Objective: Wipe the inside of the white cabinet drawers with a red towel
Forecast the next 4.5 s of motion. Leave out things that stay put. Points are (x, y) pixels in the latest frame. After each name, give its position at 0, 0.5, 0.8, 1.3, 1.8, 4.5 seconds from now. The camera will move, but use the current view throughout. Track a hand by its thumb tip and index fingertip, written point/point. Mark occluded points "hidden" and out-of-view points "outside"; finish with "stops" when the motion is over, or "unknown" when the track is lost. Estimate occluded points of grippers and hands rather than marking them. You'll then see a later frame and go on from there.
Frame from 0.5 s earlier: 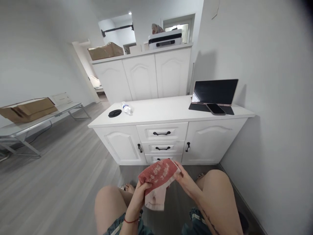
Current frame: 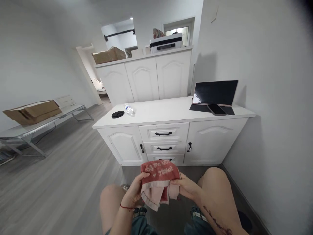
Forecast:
red patterned towel: (160, 181) (170, 182) (172, 180) (160, 177) (141, 175) hidden
white drawer with black handle: (164, 133) (164, 133) (164, 133) (164, 133) (163, 133) (168, 157)
left hand: (151, 175)/(156, 173) (160, 188)/(163, 174) (151, 174)/(155, 166) (142, 174)/(150, 174) (130, 170)/(132, 167) unknown
right hand: (171, 183)/(165, 174) (181, 175)/(176, 173) (185, 168)/(185, 175) (166, 164)/(166, 171) (163, 138)/(161, 132) (165, 163)/(163, 163)

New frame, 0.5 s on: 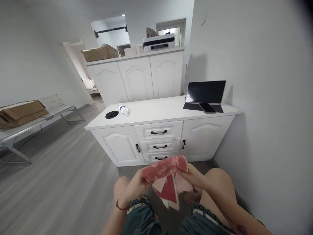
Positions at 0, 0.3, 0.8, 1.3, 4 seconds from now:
red patterned towel: (166, 178) (168, 176) (157, 174) (138, 174) hidden
white drawer with black handle: (159, 131) (159, 131) (159, 131) (158, 131) (164, 155)
left hand: (157, 185)/(160, 171) (148, 172)/(152, 164) (139, 173)/(147, 172) (127, 170)/(129, 166) unknown
right hand: (176, 171)/(171, 169) (180, 164)/(181, 170) (163, 161)/(162, 168) (159, 137)/(157, 131) (161, 161)/(159, 161)

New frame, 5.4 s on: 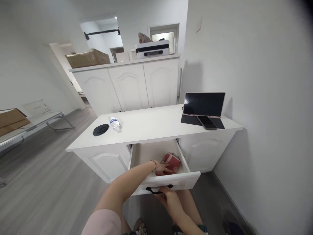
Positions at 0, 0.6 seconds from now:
red patterned towel: (170, 164) (148, 166)
left hand: (166, 181)/(172, 173) (141, 186)/(150, 175)

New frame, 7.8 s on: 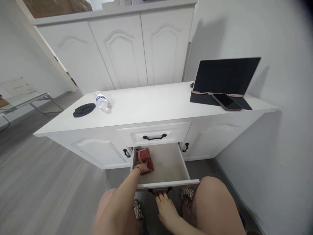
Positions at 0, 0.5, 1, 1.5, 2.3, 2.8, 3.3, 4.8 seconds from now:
red patterned towel: (145, 160) (151, 152) (169, 152) (173, 161) (153, 167) (143, 164) (156, 158) (111, 176)
white drawer with black handle: (162, 187) (162, 189) (160, 190) (160, 188) (159, 188) (160, 188) (160, 188) (158, 171)
left hand: (151, 172)/(148, 160) (156, 162)/(154, 151) (174, 161)/(171, 149) (182, 176)/(179, 169) (158, 186)/(159, 171) (146, 181)/(149, 162) (163, 173)/(163, 155) (104, 177)/(104, 174)
right hand: (163, 213)/(154, 194) (161, 204)/(152, 195) (160, 202)/(152, 195) (159, 205)/(152, 196) (161, 202)/(152, 193) (160, 203)/(153, 194) (159, 204)/(152, 196) (162, 184)/(155, 173)

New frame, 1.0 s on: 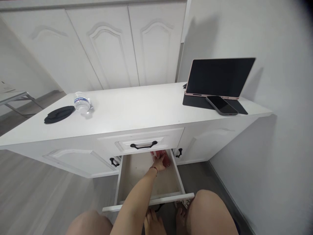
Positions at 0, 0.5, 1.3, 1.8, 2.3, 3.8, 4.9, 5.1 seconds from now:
red patterned towel: (161, 158) (166, 169) (143, 178) (133, 174) (147, 166) (87, 199) (101, 191) (102, 189)
white drawer with black handle: (150, 205) (150, 203) (149, 203) (150, 202) (150, 203) (148, 183) (145, 161) (143, 195)
left hand: (166, 169)/(164, 155) (175, 187)/(172, 177) (148, 200)/(151, 181) (136, 194)/(140, 170) (154, 184)/(155, 162) (76, 202)/(78, 197) (98, 188)/(95, 184) (97, 189)/(97, 182)
right hand: (149, 221)/(141, 212) (148, 224)/(141, 213) (150, 221)/(142, 209) (150, 222)/(142, 211) (149, 222)/(142, 212) (152, 199)/(146, 185) (141, 172)/(138, 167) (137, 166)/(134, 162)

